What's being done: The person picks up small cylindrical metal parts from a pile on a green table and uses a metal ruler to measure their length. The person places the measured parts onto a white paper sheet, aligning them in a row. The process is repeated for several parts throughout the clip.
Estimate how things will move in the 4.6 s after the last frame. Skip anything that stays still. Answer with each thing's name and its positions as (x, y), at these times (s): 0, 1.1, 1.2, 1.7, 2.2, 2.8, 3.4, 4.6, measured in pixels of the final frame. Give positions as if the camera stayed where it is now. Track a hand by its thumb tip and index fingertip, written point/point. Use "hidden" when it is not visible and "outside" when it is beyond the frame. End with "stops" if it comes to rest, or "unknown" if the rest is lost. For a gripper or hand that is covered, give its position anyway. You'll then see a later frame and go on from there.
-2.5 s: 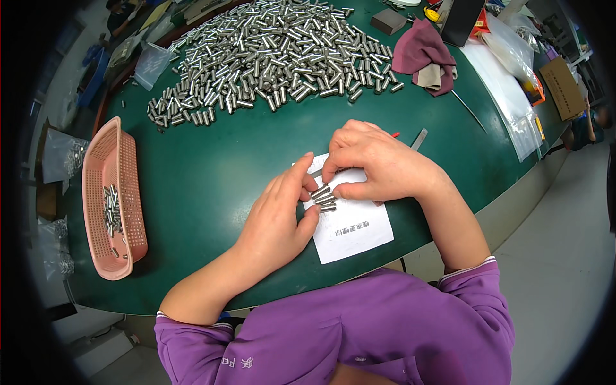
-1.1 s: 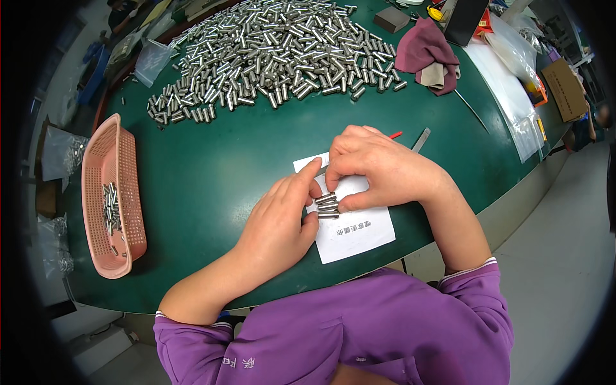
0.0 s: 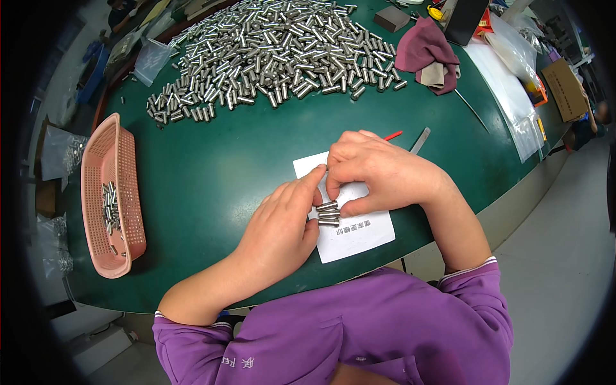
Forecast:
small metal cylinder: (328, 223) (329, 231) (329, 231) (329, 227) (329, 224) (321, 222) (315, 218) (331, 214)
small metal cylinder: (328, 212) (329, 220) (328, 219) (328, 217) (327, 211) (331, 215) (327, 215) (341, 209)
small metal cylinder: (326, 205) (328, 213) (327, 213) (327, 203) (327, 200) (336, 212) (334, 212) (346, 205)
right hand: (348, 211)/(343, 197) (350, 212)/(343, 204) (350, 212)/(343, 204) (346, 203)/(342, 197) (348, 199)/(344, 192) (355, 217)/(350, 207) (351, 215)/(338, 199) (367, 192)/(360, 197)

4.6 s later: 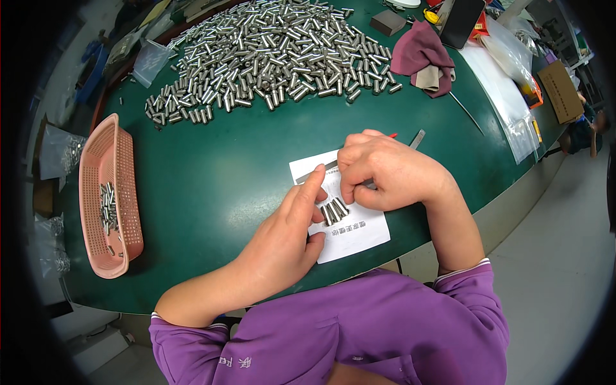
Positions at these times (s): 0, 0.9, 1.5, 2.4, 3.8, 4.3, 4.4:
small metal cylinder: (326, 216) (331, 214) (323, 217) (317, 217) (297, 166) (294, 161) (292, 160)
flat gray metal strip: (325, 167) (325, 167) (325, 167) (325, 167) (330, 167) (332, 161) (332, 125)
left hand: (317, 237)/(322, 168) (317, 234)/(313, 161) (310, 235)/(309, 161) (311, 237)/(313, 173) (301, 179)/(293, 151) (299, 176)/(289, 147) (296, 174)/(287, 144)
right hand: (362, 193)/(356, 199) (364, 189)/(357, 194) (360, 195)/(352, 202) (357, 199)/(348, 206) (350, 159)/(343, 154) (344, 157)/(346, 149) (348, 132)/(352, 125)

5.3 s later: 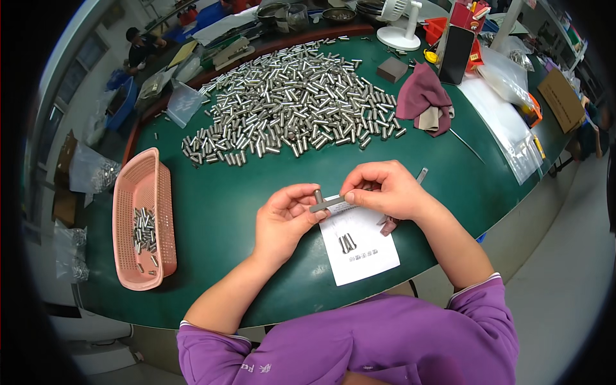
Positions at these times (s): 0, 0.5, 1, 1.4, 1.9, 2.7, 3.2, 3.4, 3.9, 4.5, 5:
small metal cylinder: (319, 198) (318, 197) (316, 199) (311, 192) (320, 197) (320, 199) (308, 191) (309, 193) (318, 198) (308, 192) (309, 193)
flat gray metal strip: (334, 201) (332, 201) (343, 194) (342, 188) (320, 208) (314, 213) (340, 188) (339, 190) (319, 210) (344, 164) (343, 163)
left hand: (321, 214)/(315, 186) (319, 209)/(311, 182) (318, 211)/(313, 184) (310, 203)/(309, 177) (320, 208)/(314, 183) (320, 211)/(311, 185) (307, 204)/(304, 172) (311, 207)/(307, 177) (319, 209)/(316, 182) (306, 201)/(307, 172) (306, 200)/(313, 174)
right hand: (346, 199)/(343, 194) (346, 199)/(345, 191) (354, 193)/(358, 177) (357, 187)/(361, 169) (338, 203)/(340, 185) (334, 207)/(338, 188) (352, 186)/(357, 168) (350, 191)/(354, 172) (338, 203)/(343, 185) (357, 167)/(366, 153) (358, 165)/(365, 153)

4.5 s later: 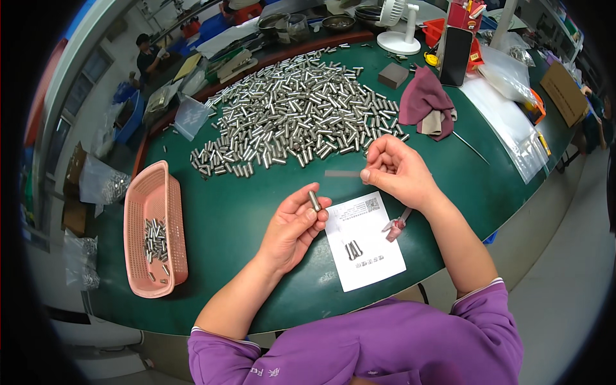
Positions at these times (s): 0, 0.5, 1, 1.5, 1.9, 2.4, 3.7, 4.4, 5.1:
small metal cylinder: (315, 201) (316, 202) (330, 226) (342, 254) (342, 254) (333, 256) (352, 251) stops
small metal cylinder: (349, 252) (349, 252) (349, 252) (349, 252) (349, 252) (338, 254) (357, 247) stops
small metal cylinder: (353, 250) (353, 250) (353, 250) (353, 250) (353, 250) (343, 253) (362, 244) stops
small metal cylinder: (357, 248) (357, 248) (357, 248) (357, 248) (357, 248) (348, 252) (366, 241) stops
flat gray metal strip: (347, 174) (346, 173) (349, 192) (355, 200) (347, 202) stops
left hand: (312, 210)/(314, 182) (313, 209)/(319, 184) (331, 234)/(329, 212) (342, 267)/(342, 243) (337, 275)/(326, 258) (329, 274)/(322, 259) (345, 278)/(344, 258) (342, 273)/(342, 254) (341, 272)/(338, 255)
right hand: (362, 175)/(370, 161) (363, 174)/(369, 162) (364, 189)/(362, 181) (370, 203)/(366, 198) (374, 241)/(369, 242) (371, 250)/(363, 251) (376, 232)/(374, 232) unknown

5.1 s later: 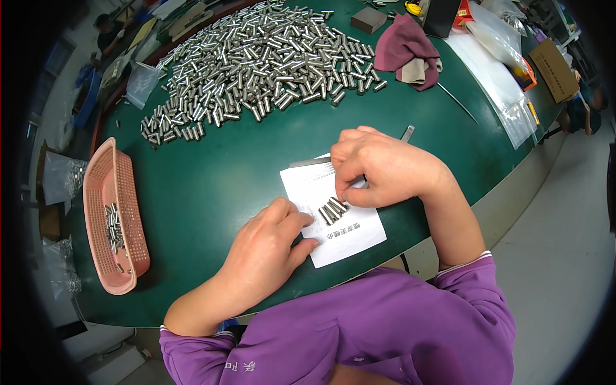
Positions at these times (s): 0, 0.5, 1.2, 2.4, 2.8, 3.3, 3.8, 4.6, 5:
small metal cylinder: (325, 217) (319, 220) (308, 214) (310, 219) (314, 227) hidden hidden hidden hidden
small metal cylinder: (331, 213) (324, 217) (314, 212) (316, 218) (321, 223) hidden hidden hidden hidden
small metal cylinder: (336, 209) (328, 214) (318, 209) (322, 217) (326, 220) hidden hidden hidden hidden
small metal cylinder: (341, 204) (334, 211) (323, 206) (327, 215) (329, 218) (288, 187) (275, 184) (281, 173) (279, 171)
left hand: (311, 244)/(306, 224) (310, 243)/(306, 205) (316, 228)/(300, 166) (315, 226)/(286, 157) (321, 233)/(323, 191) (281, 180)/(287, 171) (259, 165)/(278, 176) (263, 164)/(276, 159) (264, 162)/(273, 156)
right hand: (350, 194)/(350, 193) (348, 203)/(346, 203) (336, 213)/(327, 197) (334, 227)/(330, 205) (344, 193)/(337, 167) (331, 153)/(326, 133) (321, 172)/(293, 165) (319, 180)/(288, 179) (321, 162)/(315, 153)

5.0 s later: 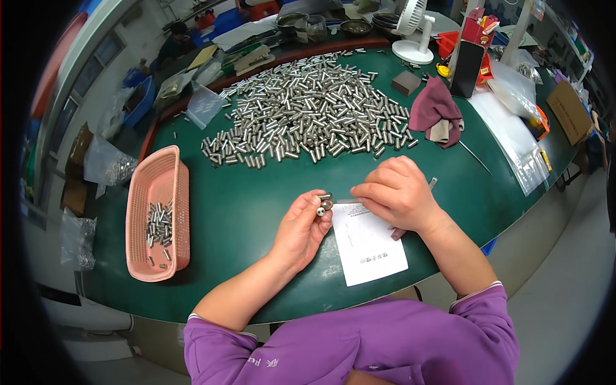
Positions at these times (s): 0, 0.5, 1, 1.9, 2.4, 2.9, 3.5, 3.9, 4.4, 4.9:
small metal cylinder: (326, 205) (330, 207) (330, 209) (330, 213) (334, 213) (364, 189) (357, 193) (358, 189) (343, 203) (340, 218)
flat gray metal strip: (346, 201) (346, 201) (346, 201) (365, 172) (349, 219) (384, 184) (370, 189) (371, 184) (352, 194) (358, 204)
white printed paper sheet: (369, 243) (369, 243) (369, 243) (363, 214) stops
left hand: (316, 195)/(323, 192) (320, 195)/(326, 194) (320, 198)/(328, 196) (321, 200)/(331, 200) (323, 200)/(332, 200) (320, 202)/(328, 197) (321, 209)/(325, 203) (274, 180)/(275, 174) (172, 206)/(172, 201) (336, 225)/(338, 212)
right hand: (363, 201)/(360, 193) (348, 220)/(330, 217) (352, 220)/(339, 213) (374, 179)/(379, 171) (346, 220)/(345, 205) (367, 192)/(363, 180) (361, 193)/(357, 184) (369, 190)/(358, 181) (354, 203)/(343, 195) (356, 214)/(347, 199)

